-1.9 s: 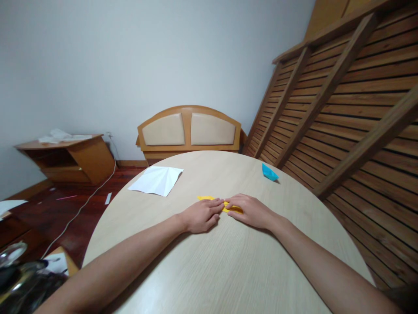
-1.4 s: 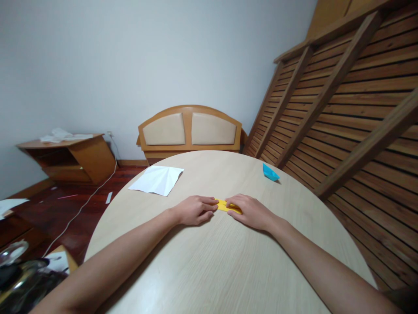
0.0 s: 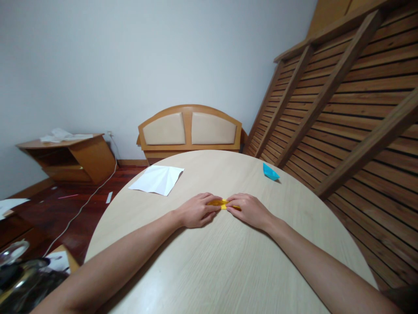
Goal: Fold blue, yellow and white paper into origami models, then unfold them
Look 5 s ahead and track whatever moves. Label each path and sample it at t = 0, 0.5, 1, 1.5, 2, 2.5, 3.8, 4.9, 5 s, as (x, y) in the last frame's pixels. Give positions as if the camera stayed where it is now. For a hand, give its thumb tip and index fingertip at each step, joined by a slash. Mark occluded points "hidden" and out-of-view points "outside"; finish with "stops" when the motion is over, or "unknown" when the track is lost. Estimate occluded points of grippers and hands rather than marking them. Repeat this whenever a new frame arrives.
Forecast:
yellow origami paper: (223, 205) (222, 204) (223, 210) (222, 212) (222, 210) (220, 205) (217, 203) (221, 198) (221, 196)
left hand: (216, 214)/(225, 210) (215, 216)/(224, 212) (216, 208)/(217, 209) (218, 208)/(218, 210) (216, 206)/(217, 208) (216, 204)/(219, 203) (209, 190)/(218, 190) (224, 195)/(220, 198) (224, 196)/(220, 197)
right hand: (228, 207)/(224, 209) (229, 206)/(226, 205) (228, 206)/(221, 205) (225, 209)/(222, 210) (224, 212)/(221, 207) (226, 207)/(225, 208) (229, 199)/(225, 201) (222, 196)/(226, 199) (221, 196)/(225, 199)

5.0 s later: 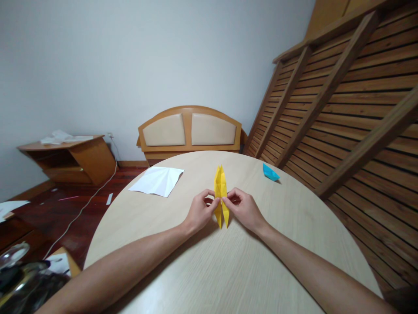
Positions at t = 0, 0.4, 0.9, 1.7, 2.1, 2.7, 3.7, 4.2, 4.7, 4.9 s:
yellow origami paper: (221, 197) (222, 195) (222, 193) (221, 198) (221, 198) (223, 202) (223, 219) (223, 226) stops
left hand: (223, 197)/(220, 199) (221, 199)/(221, 197) (222, 201)/(221, 199) (219, 195)/(215, 189) (221, 197)/(216, 197) (224, 201)/(221, 200) (229, 211)/(223, 211) (232, 218)/(225, 222) (227, 214)/(224, 218) (227, 213)/(224, 218)
right hand: (221, 198)/(225, 201) (221, 197)/(224, 200) (224, 198)/(220, 200) (224, 197)/(224, 205) (223, 197)/(222, 201) (220, 202)/(221, 202) (224, 200)/(224, 201) (228, 195)/(229, 201) (228, 194)/(229, 199) (233, 188)/(231, 191)

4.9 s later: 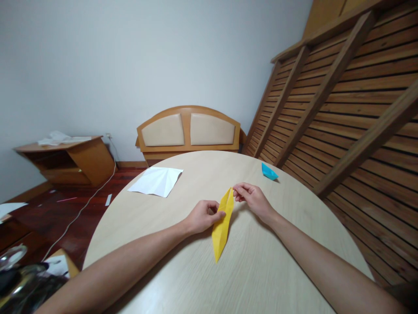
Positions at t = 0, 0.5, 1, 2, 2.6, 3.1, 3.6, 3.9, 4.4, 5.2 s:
yellow origami paper: (223, 223) (221, 209) (218, 203) (216, 205) (216, 216) (217, 215) (220, 216) stops
left hand: (227, 212)/(224, 217) (223, 201)/(219, 205) (218, 194)/(212, 196) (216, 195)/(206, 192) (214, 204)/(214, 211) (213, 212)/(219, 210) (211, 218)/(220, 213) (217, 217)/(217, 214) (215, 208)/(211, 211) (215, 210)/(216, 209)
right hand: (233, 187)/(230, 191) (220, 210)/(217, 200) (220, 214)/(218, 197) (228, 210)/(222, 201) (226, 216)/(217, 215) (225, 217)/(216, 213) (227, 217)/(218, 213) (227, 214)/(221, 213) (225, 206)/(220, 197) (224, 210)/(221, 208)

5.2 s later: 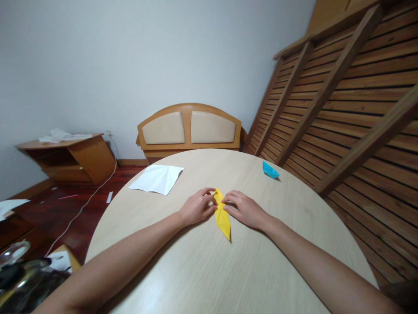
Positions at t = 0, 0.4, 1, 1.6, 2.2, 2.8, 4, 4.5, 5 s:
yellow origami paper: (221, 214) (221, 214) (220, 208) (220, 196) (226, 212) (225, 209) (224, 202) (223, 202) (226, 197)
right hand: (225, 207)/(222, 205) (225, 209)/(221, 206) (227, 211)/(219, 204) (227, 202)/(222, 203) (230, 204)/(224, 205) (230, 203)/(225, 204) (224, 204)/(223, 199) (226, 203)/(223, 201) (224, 203)/(224, 186)

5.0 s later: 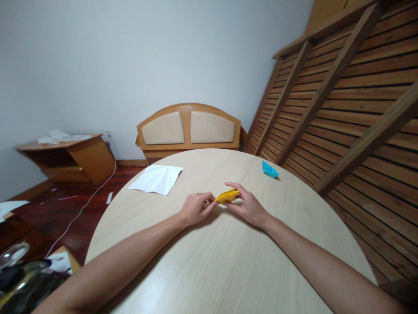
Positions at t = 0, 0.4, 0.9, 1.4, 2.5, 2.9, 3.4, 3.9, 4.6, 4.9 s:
right hand: (224, 203)/(223, 186) (223, 203)/(221, 201) (226, 200)/(216, 190) (223, 202)/(215, 188) (222, 203)/(220, 201) (222, 202)/(220, 200) (222, 205)/(220, 193) (221, 208)/(220, 195) (220, 208)/(220, 196) (224, 201)/(224, 189)

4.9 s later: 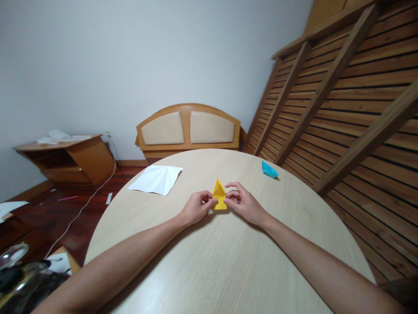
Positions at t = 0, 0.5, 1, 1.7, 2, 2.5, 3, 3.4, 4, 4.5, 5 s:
left hand: (217, 200)/(216, 203) (218, 200)/(216, 193) (217, 200)/(217, 201) (217, 200)/(219, 194) (217, 200)/(218, 191) (216, 201)/(218, 186) (215, 199)/(219, 195) (215, 198)/(219, 193) (215, 197)/(219, 196) (217, 201)/(220, 201) (217, 200)/(217, 203)
right hand: (223, 201)/(223, 189) (226, 198)/(222, 199) (226, 199)/(221, 200) (227, 202)/(222, 194) (227, 202)/(223, 193) (227, 201)/(222, 193) (225, 203)/(221, 193) (225, 198)/(222, 197) (225, 198)/(221, 198) (223, 200)/(221, 202) (223, 200)/(224, 205)

